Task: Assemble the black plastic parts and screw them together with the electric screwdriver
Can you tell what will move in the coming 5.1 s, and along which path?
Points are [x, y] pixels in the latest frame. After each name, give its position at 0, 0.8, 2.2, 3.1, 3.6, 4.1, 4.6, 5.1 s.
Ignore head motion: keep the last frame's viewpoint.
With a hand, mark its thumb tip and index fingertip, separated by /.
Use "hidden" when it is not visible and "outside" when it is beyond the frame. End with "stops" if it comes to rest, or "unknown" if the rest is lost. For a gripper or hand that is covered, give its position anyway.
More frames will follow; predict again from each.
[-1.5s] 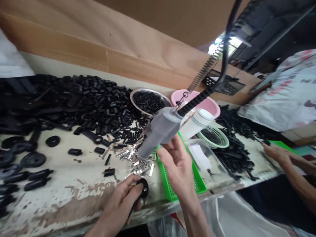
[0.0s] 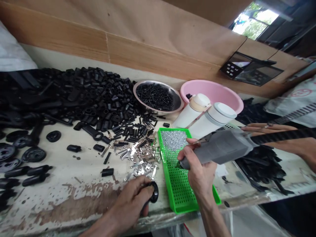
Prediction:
gray electric screwdriver: [220, 148] [219, 175] [217, 170] [217, 141] [213, 141] [233, 192] [221, 199] [211, 199]
left hand: [155, 184]/[155, 193] [153, 186]/[155, 189] [154, 184]/[155, 189] [156, 186]/[155, 195] [155, 196]/[156, 186] [153, 190]/[158, 195] [153, 194]/[158, 197] [153, 193]/[159, 196]
right hand: [186, 148]/[189, 141] [175, 166]/[179, 153] [165, 166]/[171, 154] [184, 142]/[187, 136] [181, 143]/[184, 137] [188, 178]/[190, 163] [172, 187]/[176, 172] [170, 188]/[174, 171]

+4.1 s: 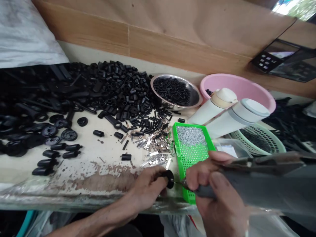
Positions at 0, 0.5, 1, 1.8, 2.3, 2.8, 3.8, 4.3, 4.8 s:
gray electric screwdriver: [264, 186] [248, 191] [235, 189] [228, 191] [200, 188] [160, 183] stops
black plastic assembly with round head: [168, 179] [168, 179] [168, 179] [168, 178] [110, 209] hidden hidden hidden hidden
black plastic sleeve: [126, 157] [126, 157] [126, 157] [126, 157] [126, 157] [126, 157] [100, 168] [104, 176] [107, 184]
black plastic pin: hidden hidden hidden hidden hidden hidden [99, 168] [102, 178] [105, 189]
left hand: [169, 178]/[172, 183] [168, 181]/[172, 185] [168, 180]/[174, 184] [169, 179]/[172, 183] [126, 212]/[137, 198] outside [78, 169]/[89, 166] unknown
right hand: [213, 167]/[214, 154] [194, 173]/[197, 161] [192, 174]/[195, 160] [185, 172]/[194, 169] unknown

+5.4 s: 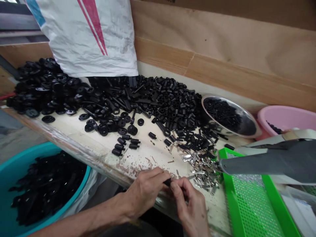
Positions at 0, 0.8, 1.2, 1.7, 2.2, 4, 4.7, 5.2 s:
black plastic sleeve: [167, 182] [165, 176] [165, 177] [168, 179] [168, 177] [160, 170] stops
black plastic disc: [141, 122] [141, 122] [141, 122] [141, 122] [141, 122] hidden [161, 130] [176, 166]
small silver metal strip: hidden hidden hidden hidden hidden hidden [192, 157] [203, 161]
left hand: [165, 183]/[172, 184] [162, 178]/[172, 178] [162, 182]/[174, 182] [166, 182]/[172, 185] [164, 179]/[173, 182] [144, 126]/[146, 128] [160, 132]/[163, 127] [173, 163]/[181, 158]
right hand: [174, 183]/[173, 193] [176, 182]/[169, 177] [178, 185]/[170, 182] [174, 183]/[172, 194] [172, 175]/[174, 191] unknown

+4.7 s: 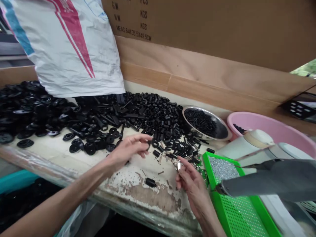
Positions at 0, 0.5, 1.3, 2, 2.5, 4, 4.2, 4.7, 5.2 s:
black plastic sleeve: [151, 182] [151, 182] [151, 182] [151, 182] [151, 182] [151, 182] [151, 182] [153, 184] [159, 178]
black plastic disc: [149, 143] [164, 177] [161, 178] [157, 180] [156, 191] [161, 182] [173, 178] [176, 179] [167, 185]
small silver metal strip: [179, 165] [187, 168] [168, 179] [164, 177] hidden hidden [165, 178] [170, 180] [168, 180]
left hand: [147, 145]/[150, 140] [161, 174]/[167, 168] [160, 176]/[164, 169] [157, 174]/[164, 175] [158, 174]/[161, 197] [158, 178]/[158, 176] [149, 175]/[150, 168] [149, 186]/[156, 187] [162, 184]/[162, 177]
right hand: [180, 167]/[179, 158] [190, 170]/[193, 166] [174, 187]/[175, 182] [168, 185]/[165, 181] [166, 189]/[159, 191] [168, 185]/[165, 183] [178, 181]/[177, 177] [182, 182]/[180, 180] [174, 187]/[172, 187]

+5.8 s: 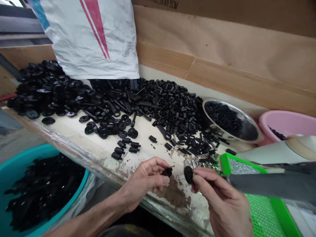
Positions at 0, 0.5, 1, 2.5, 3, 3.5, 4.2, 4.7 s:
black plastic sleeve: [167, 172] [163, 171] [166, 173] [163, 192] [165, 191] stops
black plastic disc: [189, 175] [178, 168] [173, 170] [177, 184] [177, 184] [179, 183] [177, 190] [174, 189]
small silver metal strip: [181, 177] [171, 171] hidden [180, 180] [181, 181] [183, 182] [183, 188] hidden
left hand: [171, 180]/[170, 169] [170, 178]/[171, 168] [166, 173]/[171, 172] [168, 187]/[176, 194] [171, 186]/[176, 192] [174, 187]/[176, 196] [175, 192]/[178, 198] [170, 190]/[170, 183]
right hand: [195, 178]/[196, 175] [184, 169]/[184, 167] [178, 172]/[177, 171] [181, 182]/[178, 180] [182, 189]/[182, 173] [183, 189]/[178, 177] [180, 194]/[174, 183] [179, 192]/[173, 179]

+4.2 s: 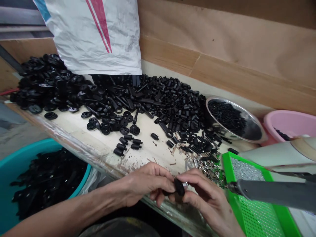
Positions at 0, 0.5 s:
left hand: [177, 189]/[180, 195] [172, 187]/[172, 180]

